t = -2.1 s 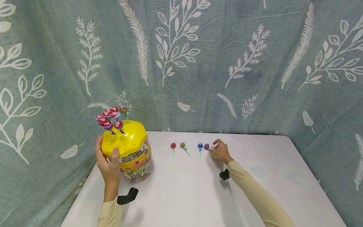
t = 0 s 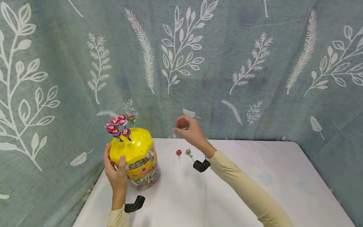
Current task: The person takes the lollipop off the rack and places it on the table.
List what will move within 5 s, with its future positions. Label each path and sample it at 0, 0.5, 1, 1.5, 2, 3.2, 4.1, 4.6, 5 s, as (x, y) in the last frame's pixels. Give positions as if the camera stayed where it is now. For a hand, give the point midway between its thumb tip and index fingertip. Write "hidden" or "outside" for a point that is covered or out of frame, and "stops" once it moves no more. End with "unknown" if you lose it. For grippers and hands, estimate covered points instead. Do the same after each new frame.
green lollipop with green stick: (131, 118) (131, 118) (131, 118) (131, 118) (134, 110) (179, 114) (214, 123) (222, 132) (225, 138)
right hand: (168, 126) (146, 121) (130, 117) (126, 119) (128, 112) (172, 116) (208, 125) (216, 133) (218, 139)

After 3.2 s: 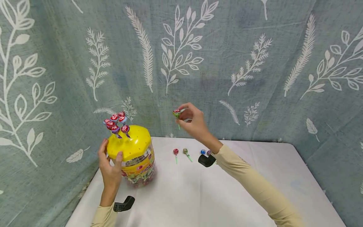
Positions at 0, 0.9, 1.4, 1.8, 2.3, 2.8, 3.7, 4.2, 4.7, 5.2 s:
green lollipop with green stick: (177, 113) (212, 123) (220, 132) (223, 138) (224, 146) (224, 153) (220, 154) stops
right hand: (171, 115) (205, 125) (213, 133) (215, 139) (217, 147) (217, 153) (214, 150) (208, 144) (192, 140) (167, 136)

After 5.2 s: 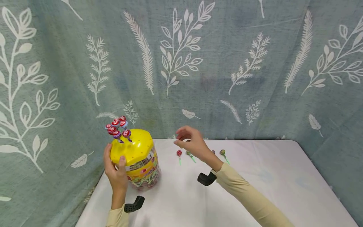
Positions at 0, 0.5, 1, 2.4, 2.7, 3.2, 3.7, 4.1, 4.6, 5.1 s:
purple lollipop with yellow stick: (126, 134) (126, 134) (126, 134) (144, 125) (159, 128) (184, 130) (205, 132) (218, 136) (228, 142) (233, 147)
right hand: (169, 138) (143, 137) (124, 136) (140, 127) (155, 130) (178, 132) (198, 135) (210, 139) (221, 145) (228, 150)

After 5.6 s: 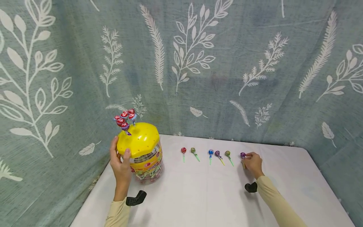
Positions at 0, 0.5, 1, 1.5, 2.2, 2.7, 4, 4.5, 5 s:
light blue lollipop: (132, 116) (132, 116) (132, 116) (132, 116) (132, 116) (132, 116) (131, 118) (132, 117) (143, 115)
right hand: (237, 158) (238, 155) (234, 148) (223, 139) (196, 130) (174, 128) (128, 121) (127, 120) (140, 118)

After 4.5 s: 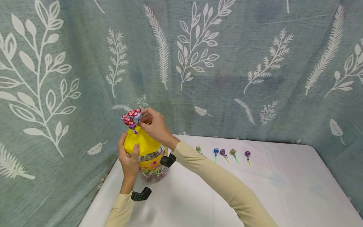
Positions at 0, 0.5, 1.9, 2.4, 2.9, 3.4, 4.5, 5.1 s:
light blue lollipop: (137, 116) (148, 115) (190, 146) (190, 158) (189, 166) (189, 167) stops
right hand: (133, 119) (146, 118) (181, 148) (183, 160) (181, 167) (181, 169) (183, 155) (175, 140)

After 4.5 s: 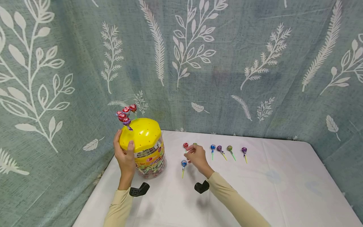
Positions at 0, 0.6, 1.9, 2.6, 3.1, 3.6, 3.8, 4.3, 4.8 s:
purple lollipop with yellow stick: (127, 122) (127, 122) (127, 122) (126, 123) (128, 117) (144, 121) (152, 124) (169, 132) (180, 140)
right hand: (179, 152) (171, 136) (135, 120) (121, 125) (123, 120) (139, 122) (147, 126) (163, 133) (174, 140)

